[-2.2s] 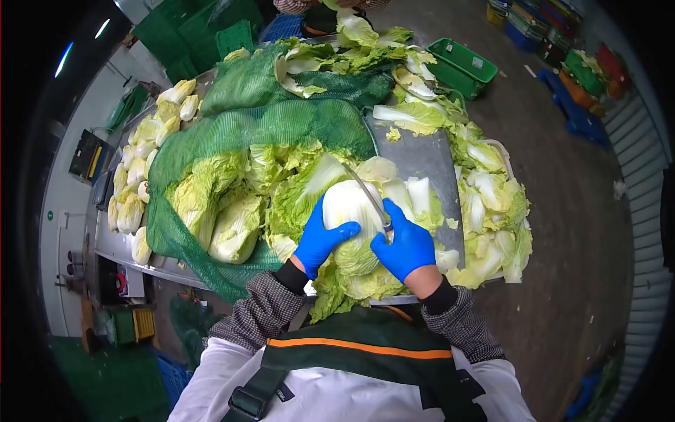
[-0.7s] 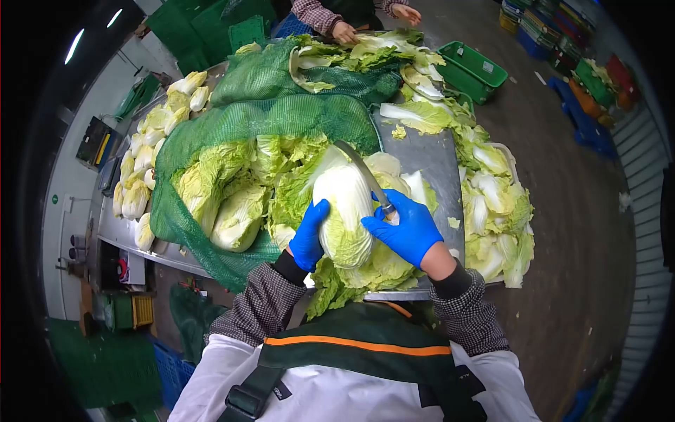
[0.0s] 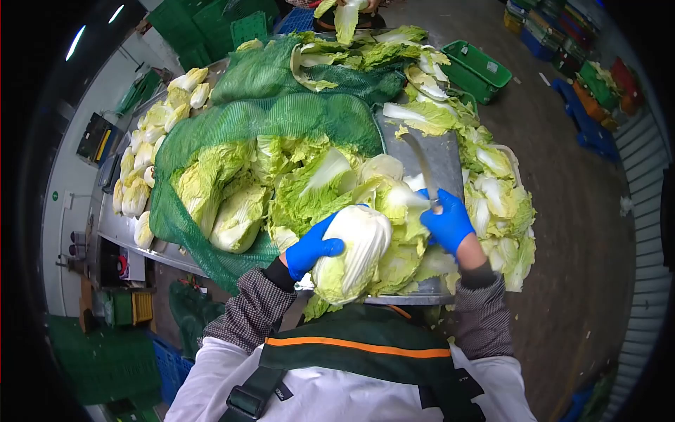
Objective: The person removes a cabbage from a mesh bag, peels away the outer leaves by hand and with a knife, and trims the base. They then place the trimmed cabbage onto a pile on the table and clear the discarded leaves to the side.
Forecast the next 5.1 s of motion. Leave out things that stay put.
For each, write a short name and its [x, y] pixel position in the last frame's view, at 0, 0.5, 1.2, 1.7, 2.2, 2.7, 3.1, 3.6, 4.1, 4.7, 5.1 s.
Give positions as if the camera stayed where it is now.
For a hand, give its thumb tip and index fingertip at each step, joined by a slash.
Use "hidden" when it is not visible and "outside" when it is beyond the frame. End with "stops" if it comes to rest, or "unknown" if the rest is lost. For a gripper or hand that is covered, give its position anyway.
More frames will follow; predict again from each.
curved knife: [424, 171] [366, 191] [196, 150] [273, 157] [316, 218] [348, 192] [380, 169] [351, 167] [324, 167] [429, 228] [394, 212]
napa cabbage: [351, 253] [303, 190] [126, 177] [132, 165] hidden hidden hidden hidden hidden hidden hidden
napa cabbage: hidden hidden hidden hidden hidden hidden [331, 155] [327, 156] [308, 193] [357, 207] [362, 209]
bunch of green cabbage leaves: [316, 190] hidden hidden hidden [328, 200] [476, 184] [500, 203] stops
left hand: [342, 243]/[356, 210] [275, 175]/[306, 165] [119, 180]/[128, 171] [135, 174]/[128, 169] [190, 201]/[210, 177] [317, 233]/[293, 212] [317, 189]/[321, 193] [310, 164]/[318, 162] [290, 190]/[305, 196] [345, 239]/[339, 183] [350, 241]/[346, 185]
right hand: [419, 213]/[418, 195] [357, 238]/[365, 222] [193, 180]/[199, 163] [261, 181]/[270, 170] [313, 251]/[333, 218] [471, 221]/[486, 203] [383, 183]/[384, 173] [331, 154]/[352, 155] [316, 186]/[338, 187] [423, 236]/[426, 227] [394, 230]/[401, 224]

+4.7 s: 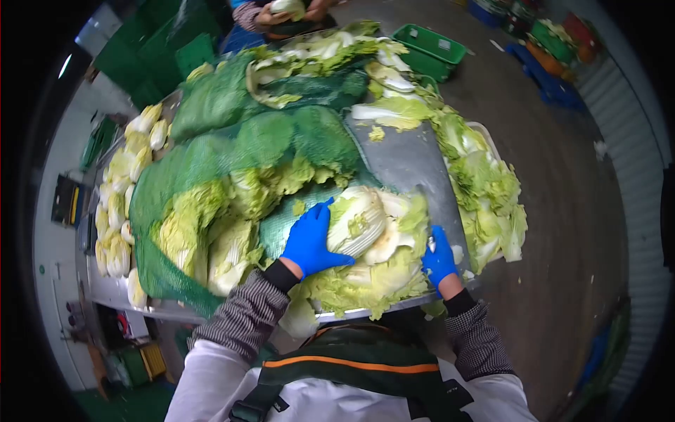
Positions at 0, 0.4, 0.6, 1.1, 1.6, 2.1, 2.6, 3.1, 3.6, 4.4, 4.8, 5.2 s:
curved knife: [428, 227] [393, 221] [390, 219] [385, 215] [391, 203] [385, 214] [378, 203] [372, 191] [400, 216] [400, 226] [404, 225] [381, 210]
napa cabbage: [353, 224] [359, 225] [358, 222] [354, 230] [344, 233] [346, 220] [341, 216] [336, 225] [354, 235] [349, 232] [348, 215] [309, 209]
left hand: [350, 260]/[330, 204] [355, 260]/[337, 205] [355, 257]/[336, 202] [348, 260]/[328, 214] [305, 211]/[285, 193] [346, 253]/[325, 196] [339, 249]/[319, 194] [323, 215]/[307, 196] [340, 218]/[322, 177] [280, 215]/[258, 182] [356, 230]/[331, 185] [296, 220]/[282, 178]
right hand: [423, 236]/[425, 226] [398, 240]/[402, 232] [393, 238]/[395, 234] [394, 230]/[396, 228] [375, 233]/[393, 227] [391, 238]/[392, 227] [379, 226]/[380, 221] [374, 213]/[384, 209] [391, 251]/[400, 242] [394, 260]/[401, 249] [399, 259]/[405, 246] [406, 227]/[412, 210]

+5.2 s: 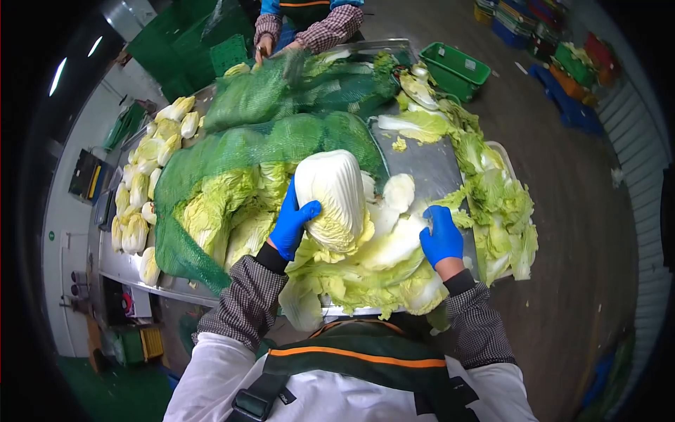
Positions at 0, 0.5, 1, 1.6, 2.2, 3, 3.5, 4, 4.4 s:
curved knife: [397, 209] [359, 176] [360, 197] [358, 208] [369, 194] [356, 197] [393, 189] [370, 200] [392, 193]
napa cabbage: [332, 200] [321, 229] [328, 244] [338, 254] [328, 239] [334, 236] [333, 244] [341, 244] [344, 237]
left hand: [321, 207]/[311, 171] [280, 212]/[314, 203] [299, 228]/[324, 218] [322, 232]/[327, 213] [298, 209]/[334, 211] [316, 222]/[330, 206] [302, 210]/[348, 209] [304, 210]/[345, 212] [310, 206]/[353, 206]
right hand: [420, 228]/[426, 212] [352, 224]/[366, 194] [351, 243]/[365, 213] [368, 244]/[370, 215] [355, 236]/[367, 205] [356, 244]/[366, 203] [381, 225]/[394, 197] [366, 246]/[376, 206] [382, 238]/[398, 204]

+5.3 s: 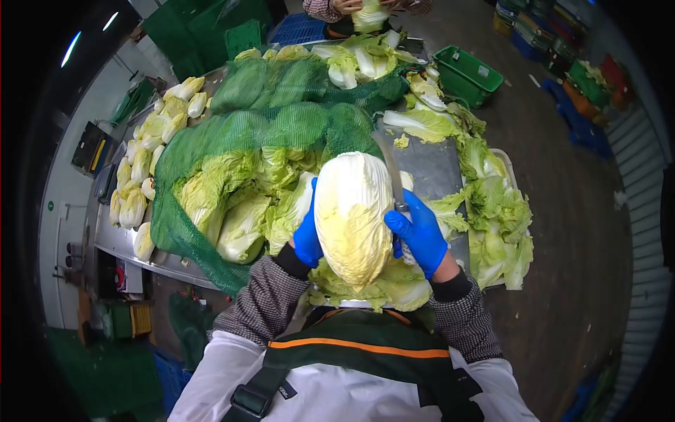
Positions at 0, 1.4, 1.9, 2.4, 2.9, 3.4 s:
curved knife: [393, 177] [386, 191] [385, 187] [235, 152] [248, 173] hidden
napa cabbage: [353, 219] [352, 229] [329, 241] [218, 197] [135, 205] [131, 205]
heap of pale cabbage leaves: [392, 280] [392, 280] [392, 280] [392, 280] [392, 280] [314, 226]
left hand: [311, 183]/[359, 183] [324, 199]/[360, 200] [294, 208]/[336, 204] [169, 205]/[196, 189] [121, 200]/[128, 196] [139, 155]/[163, 135]
right hand: [382, 222]/[388, 191] [382, 241]/[388, 208] [379, 217]/[389, 194] [233, 188]/[242, 170] [243, 197]/[250, 187] [254, 274]/[265, 252]

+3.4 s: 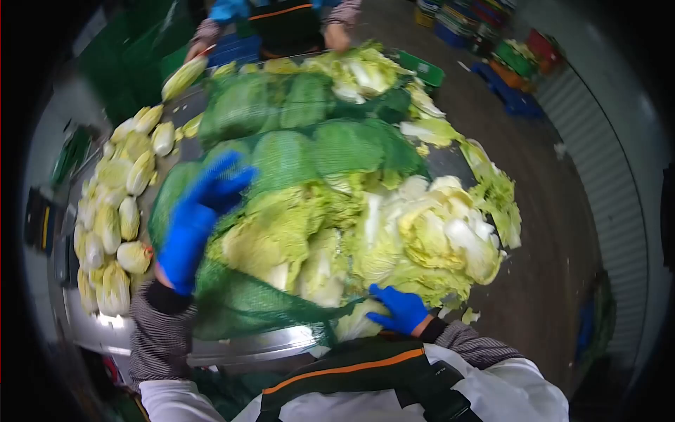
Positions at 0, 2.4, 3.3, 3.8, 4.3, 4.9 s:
napa cabbage: hidden hidden [401, 156] [400, 162] [414, 185] [406, 188]
heap of pale cabbage leaves: [417, 241] [491, 213] [492, 205] stops
left hand: [207, 199]/[229, 160] [511, 215]/[506, 209] [392, 158]/[393, 159] [399, 145]/[398, 148] [402, 199]/[403, 204] [413, 181]/[397, 185]
right hand: [372, 313]/[374, 285] [503, 239]/[503, 238] [415, 146]/[411, 122] [410, 140]/[407, 118] [437, 172]/[439, 150] [431, 183]/[430, 176]

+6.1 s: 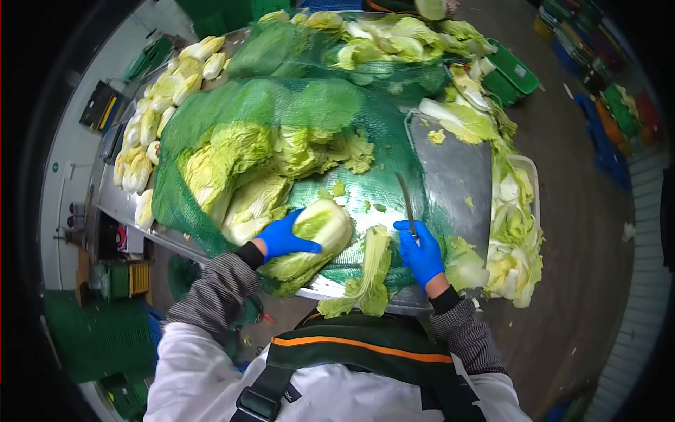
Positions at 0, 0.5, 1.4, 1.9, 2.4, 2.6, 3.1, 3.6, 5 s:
curved knife: [406, 206] [453, 231] [451, 218] [463, 222] [454, 217] [449, 199] [453, 196] [470, 198] [435, 209]
napa cabbage: [313, 238] [419, 222] [413, 219] [416, 231] [406, 226] [410, 222] [407, 232] [418, 233] [407, 237]
left hand: [320, 250]/[308, 212] [412, 249]/[411, 195] [401, 244]/[394, 199] [373, 194]/[359, 177] [407, 211]/[404, 198] [407, 215]/[401, 192] [404, 235]/[394, 198] [390, 202]/[404, 181] [413, 226]/[399, 186]
right hand: [403, 235]/[400, 227] [448, 252]/[448, 246] [445, 231]/[448, 231] [439, 245]/[446, 237] [440, 238]/[451, 227] [427, 233]/[451, 212] [442, 233]/[456, 212] [441, 243]/[452, 207] [429, 247]/[453, 210]

